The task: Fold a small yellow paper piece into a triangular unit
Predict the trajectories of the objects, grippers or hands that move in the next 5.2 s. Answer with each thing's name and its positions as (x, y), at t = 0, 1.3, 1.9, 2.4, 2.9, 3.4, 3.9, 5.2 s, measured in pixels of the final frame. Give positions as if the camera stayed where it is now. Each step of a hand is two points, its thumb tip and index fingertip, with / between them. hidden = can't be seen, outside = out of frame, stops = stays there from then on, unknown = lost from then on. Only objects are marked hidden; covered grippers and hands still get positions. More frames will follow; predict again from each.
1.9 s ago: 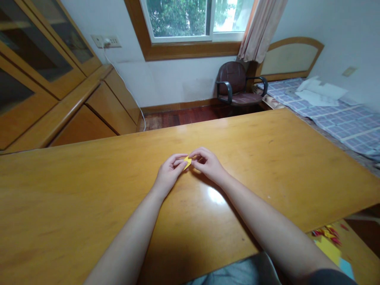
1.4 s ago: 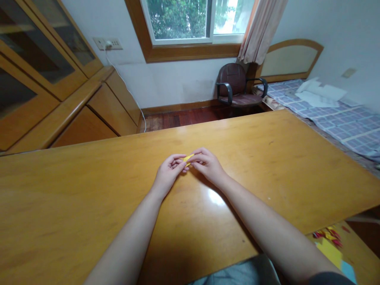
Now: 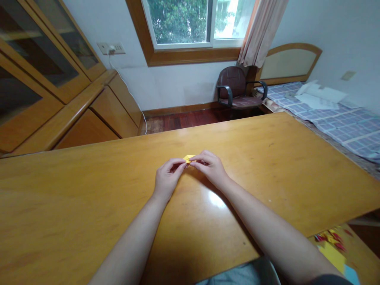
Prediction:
right hand: (192, 164)/(189, 162) (191, 164)/(190, 165) (192, 163)/(189, 166) (192, 163)/(190, 165) (193, 163)/(191, 166) (193, 163)/(191, 166) (193, 162)/(191, 162) (194, 160)/(197, 153)

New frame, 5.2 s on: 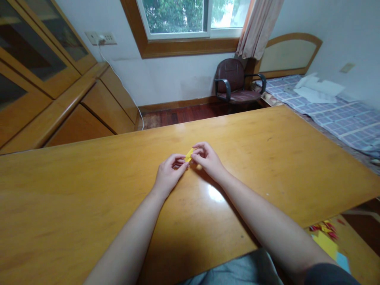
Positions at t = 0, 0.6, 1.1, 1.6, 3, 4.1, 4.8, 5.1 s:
left hand: (189, 164)/(186, 159) (188, 163)/(185, 158) (187, 162)/(183, 158) (189, 163)/(186, 163) (188, 164)/(188, 166) stops

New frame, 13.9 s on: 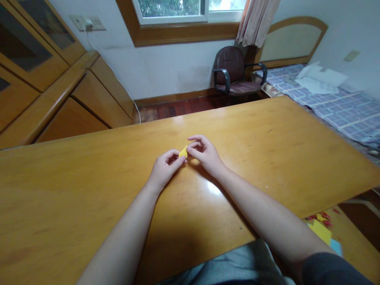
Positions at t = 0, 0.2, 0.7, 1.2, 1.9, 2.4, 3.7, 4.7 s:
left hand: (186, 158)/(184, 159) (186, 158)/(185, 162) (186, 159)/(183, 163) (186, 159)/(183, 162) (183, 155)/(182, 158) (179, 153)/(181, 153) (182, 155)/(186, 158) (184, 156)/(187, 158)
right hand: (187, 149)/(190, 140) (184, 155)/(186, 144) (188, 151)/(187, 141) (187, 147)/(186, 151) (185, 153)/(186, 152) (187, 153)/(182, 147) (184, 155)/(185, 155) (185, 155)/(185, 156)

